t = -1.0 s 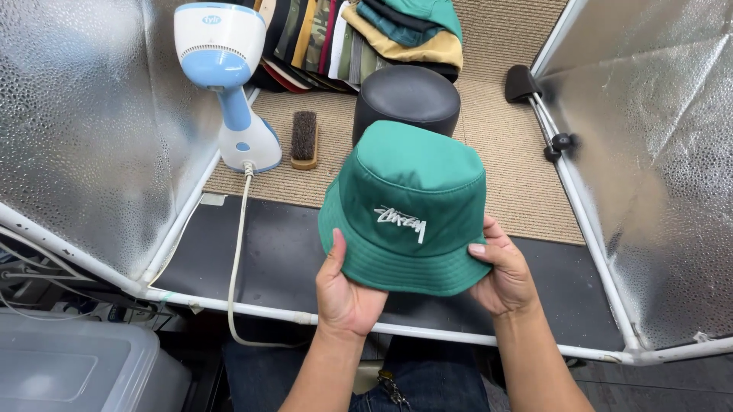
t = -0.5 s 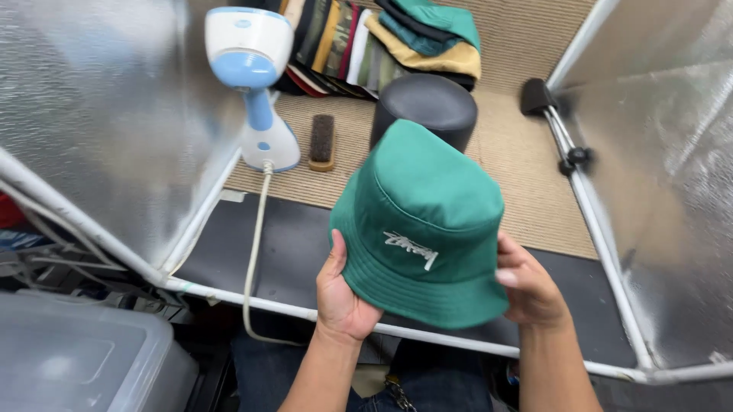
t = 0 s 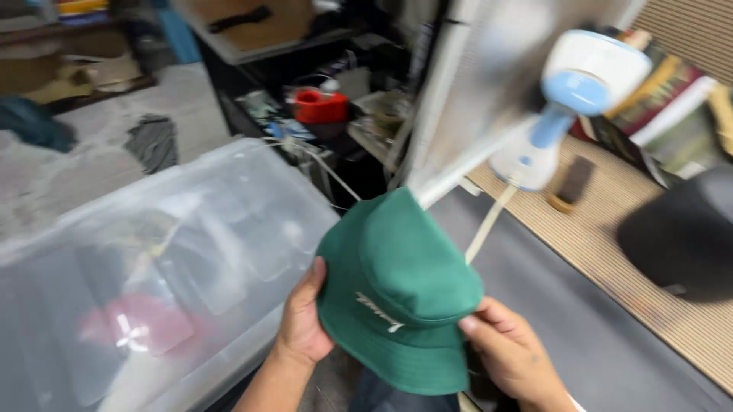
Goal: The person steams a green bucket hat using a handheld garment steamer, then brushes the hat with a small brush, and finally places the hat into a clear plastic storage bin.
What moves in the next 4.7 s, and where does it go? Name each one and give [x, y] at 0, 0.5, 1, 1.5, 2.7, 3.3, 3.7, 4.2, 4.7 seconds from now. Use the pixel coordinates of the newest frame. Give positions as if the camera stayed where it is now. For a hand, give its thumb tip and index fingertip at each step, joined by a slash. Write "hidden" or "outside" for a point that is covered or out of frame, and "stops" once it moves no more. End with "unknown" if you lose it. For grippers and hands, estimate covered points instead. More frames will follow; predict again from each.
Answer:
green bucket hat: [396, 288] [237, 240] [172, 204] [181, 201] [191, 203] [210, 207] [197, 201] [208, 220] [197, 211]
thin white cable: hidden [277, 196] [277, 196] [277, 196] [272, 146] [282, 154] [271, 157] stops
left hand: [322, 261]/[348, 248] [169, 240]/[182, 240] [124, 201]/[103, 217] [145, 220]/[121, 206] [145, 232]/[138, 216] [161, 236]/[158, 217] [167, 238]/[151, 219] [162, 228]/[149, 218] [172, 218]/[143, 220]
right hand: [464, 324]/[449, 310] [287, 274]/[293, 249] [239, 226]/[235, 207] [235, 231]/[236, 220] [303, 125]/[310, 116] [286, 131]/[309, 106] [244, 193]/[258, 169] [251, 223]/[269, 190] [248, 227]/[248, 210]

